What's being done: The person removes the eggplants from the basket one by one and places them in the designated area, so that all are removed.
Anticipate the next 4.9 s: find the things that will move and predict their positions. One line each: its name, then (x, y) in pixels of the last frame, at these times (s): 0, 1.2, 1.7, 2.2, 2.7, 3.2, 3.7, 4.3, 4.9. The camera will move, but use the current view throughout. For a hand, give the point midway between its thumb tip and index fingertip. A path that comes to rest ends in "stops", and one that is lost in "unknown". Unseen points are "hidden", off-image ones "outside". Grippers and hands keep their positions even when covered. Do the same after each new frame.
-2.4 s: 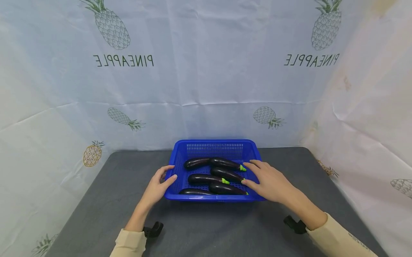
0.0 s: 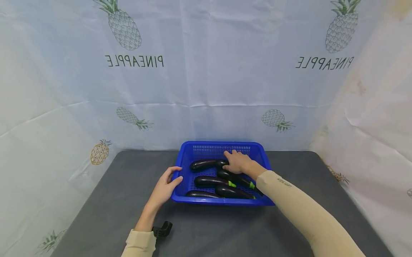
dark purple eggplant with green stem: (232, 166) (232, 161) (238, 163) (255, 162) (269, 159) (284, 159) (288, 168) (288, 176) (287, 177)
right hand: (224, 162) (223, 161) (230, 162) (248, 162) (265, 158) (281, 159) (283, 168) (279, 176) (280, 173)

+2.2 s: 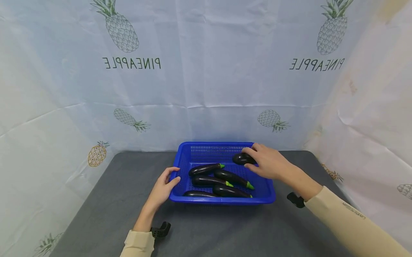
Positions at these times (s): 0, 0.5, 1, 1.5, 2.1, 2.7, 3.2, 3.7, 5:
dark purple eggplant with green stem: (249, 160) (263, 157) (278, 157) (282, 166) (283, 174) stops
right hand: (244, 161) (260, 157) (277, 158) (278, 167) (275, 175) (276, 172) (273, 163) (262, 161) (230, 173)

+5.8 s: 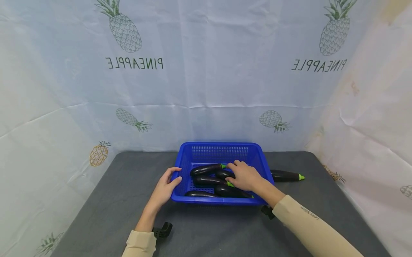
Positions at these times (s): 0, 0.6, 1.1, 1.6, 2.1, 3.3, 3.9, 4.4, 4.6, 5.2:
dark purple eggplant with green stem: (227, 176) (232, 177) (232, 177) (233, 172) (235, 171) (259, 170) (281, 169) (289, 175) (290, 178) (290, 186)
right hand: (226, 176) (226, 177) (228, 177) (228, 172) (232, 171) (261, 171) (284, 171) (290, 177) (289, 180) (286, 188)

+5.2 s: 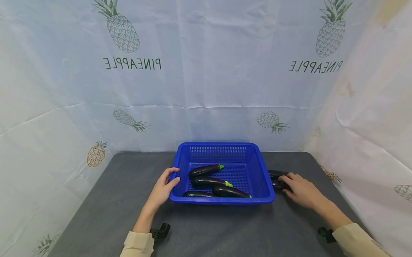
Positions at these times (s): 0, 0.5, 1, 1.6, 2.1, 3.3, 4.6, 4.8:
right hand: (283, 188) (284, 188) (282, 179) (268, 171) (246, 175) (219, 187) (218, 191) (218, 192)

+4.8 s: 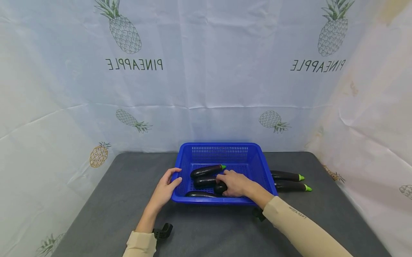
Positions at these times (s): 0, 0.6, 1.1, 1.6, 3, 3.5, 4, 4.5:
dark purple eggplant with green stem: (230, 189) (230, 186) (232, 182) (236, 179) (276, 182) (288, 183) (291, 188) (291, 195)
right hand: (220, 192) (219, 189) (219, 184) (226, 181) (271, 185) (286, 185) (287, 192) (283, 199)

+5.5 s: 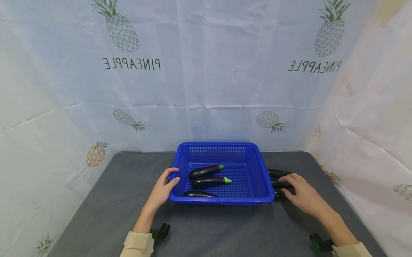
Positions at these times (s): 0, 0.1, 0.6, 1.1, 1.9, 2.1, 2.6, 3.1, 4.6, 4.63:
left hand: (178, 175) (178, 175) (178, 175) (177, 174) (189, 170) (197, 170) (214, 175) (221, 176) (218, 180) (219, 180)
right hand: (282, 189) (282, 186) (269, 181) (262, 179) stops

